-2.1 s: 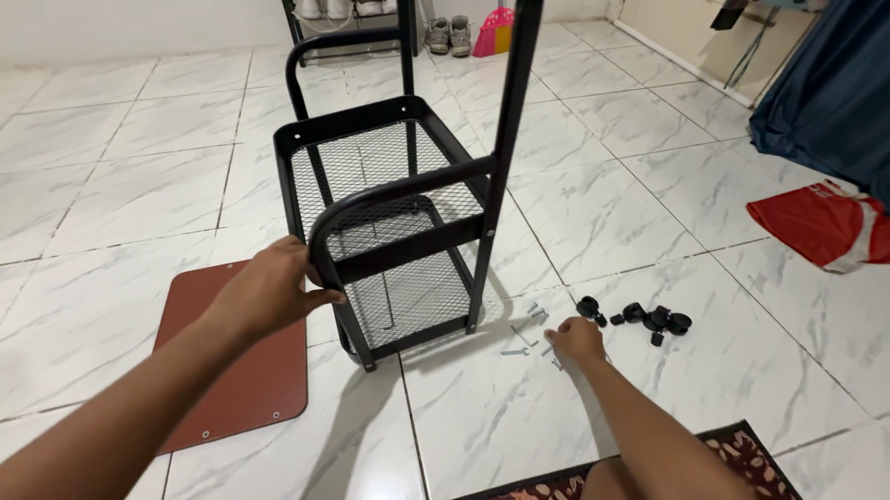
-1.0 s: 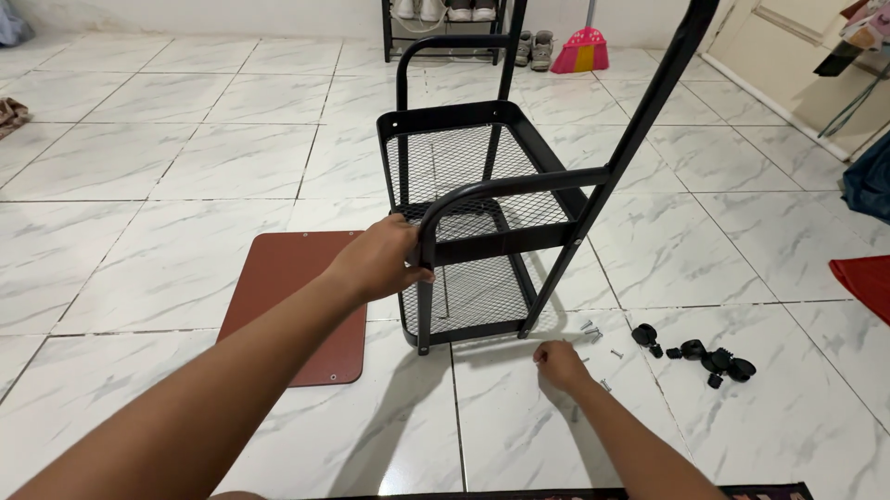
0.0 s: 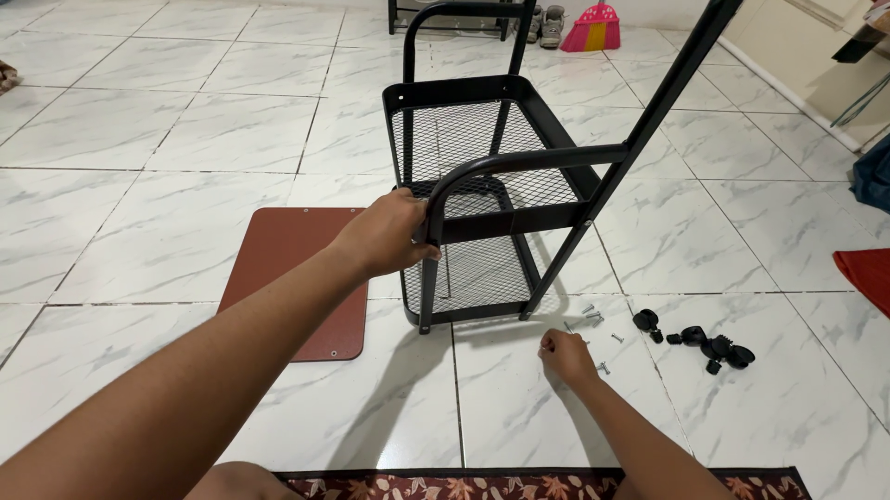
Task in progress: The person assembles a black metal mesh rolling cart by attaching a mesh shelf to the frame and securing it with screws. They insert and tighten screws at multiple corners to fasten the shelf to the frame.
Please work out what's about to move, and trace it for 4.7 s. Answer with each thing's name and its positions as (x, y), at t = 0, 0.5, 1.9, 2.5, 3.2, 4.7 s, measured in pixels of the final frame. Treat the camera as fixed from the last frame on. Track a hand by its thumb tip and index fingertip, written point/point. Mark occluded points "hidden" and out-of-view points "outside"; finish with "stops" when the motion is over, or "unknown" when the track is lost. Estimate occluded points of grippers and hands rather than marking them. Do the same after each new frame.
silver screw: hidden hidden hidden (461, 269) (434, 243) (446, 250)
left hand: (436, 258)/(421, 236) (435, 259)/(422, 234) (438, 261)/(423, 240) (436, 261)/(429, 234) (440, 255)/(436, 225) (446, 253)/(439, 234)
right hand: (541, 352)/(545, 345) (546, 351)/(544, 340) (545, 342)/(542, 340) (465, 279)/(465, 272) (442, 247)/(440, 243) (449, 250)/(446, 255)

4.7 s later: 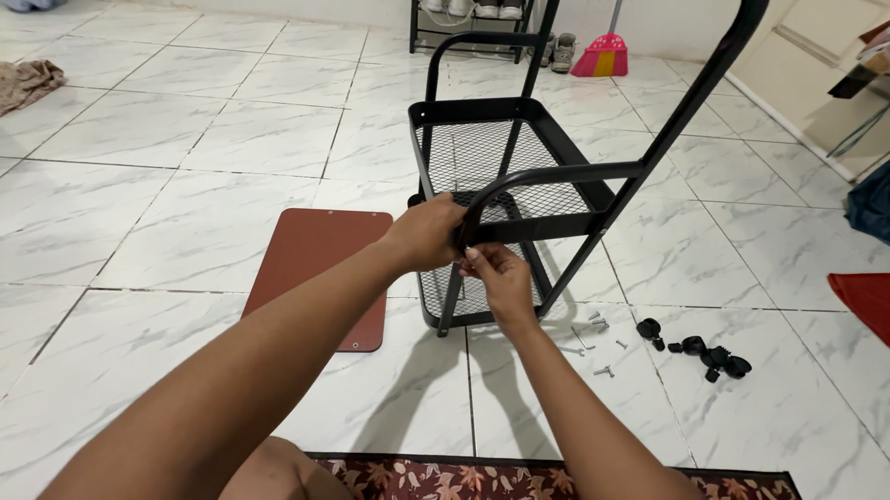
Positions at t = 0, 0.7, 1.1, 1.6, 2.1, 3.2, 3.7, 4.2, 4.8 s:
left hand: (466, 252)/(462, 235) (467, 250)/(459, 240) (464, 253)/(461, 245) (468, 251)/(464, 246) (469, 254)/(456, 239) (472, 257)/(460, 244) (460, 255)/(449, 246) (460, 243)/(464, 217) (495, 355)/(498, 350)
right hand: (469, 250)/(466, 255) (472, 252)/(467, 255) (476, 255)/(475, 251) (477, 257)/(474, 259) (546, 327)/(545, 336) (486, 261)/(500, 223) (468, 263)/(485, 234) (465, 259)/(479, 232) (473, 258)/(488, 233)

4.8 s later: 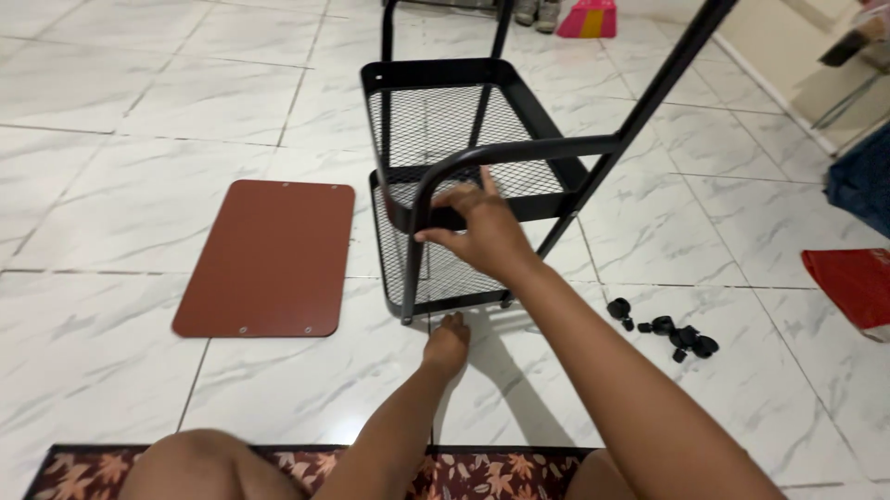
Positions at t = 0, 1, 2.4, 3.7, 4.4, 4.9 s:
left hand: (460, 336)/(464, 330) (395, 233)/(396, 236) (446, 226)/(434, 222) (443, 222)/(441, 226) stops
right hand: (417, 240)/(436, 210) (434, 251)/(440, 233) (449, 255)/(455, 227) stops

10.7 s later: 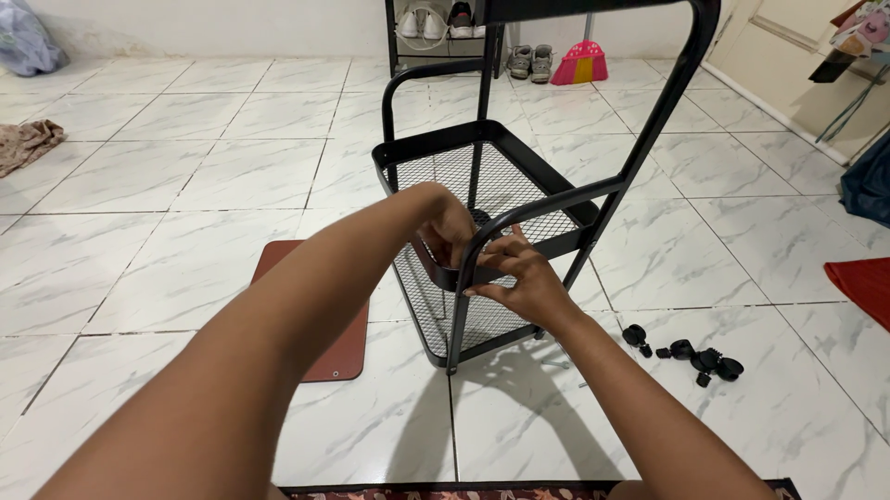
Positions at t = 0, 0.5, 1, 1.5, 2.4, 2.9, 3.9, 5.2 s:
left hand: (459, 267)/(469, 269) (451, 264)/(471, 251) (450, 266)/(461, 266) (455, 268)/(453, 273) (453, 272)/(471, 276) (477, 305)/(467, 285) (470, 308)/(462, 287) (461, 290)/(450, 278)
right hand: (467, 297)/(472, 274) (470, 297)/(471, 273) (468, 300)/(474, 278) (466, 302)/(477, 279) (477, 305)/(480, 278) (481, 303)/(516, 281) (473, 306)/(532, 261) (469, 302)/(489, 266)

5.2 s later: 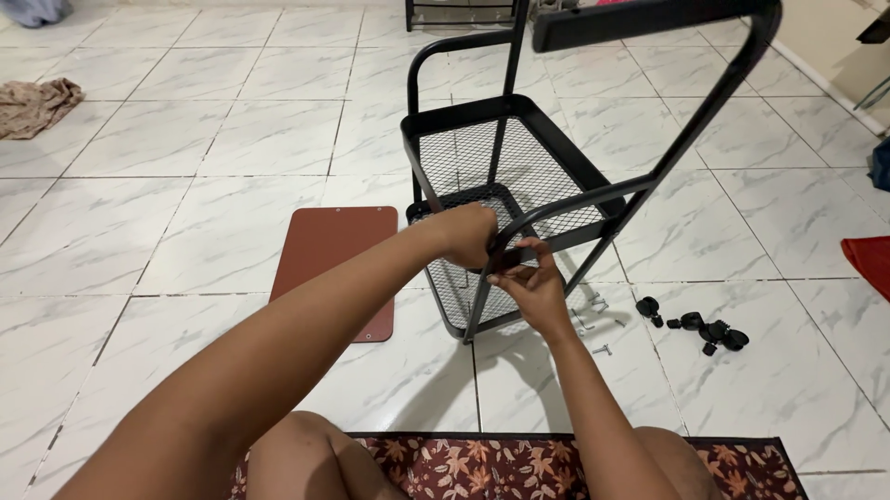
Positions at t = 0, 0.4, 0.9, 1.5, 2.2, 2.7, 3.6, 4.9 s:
left hand: (490, 268)/(479, 256) (483, 244)/(487, 249) (479, 255)/(483, 260) stops

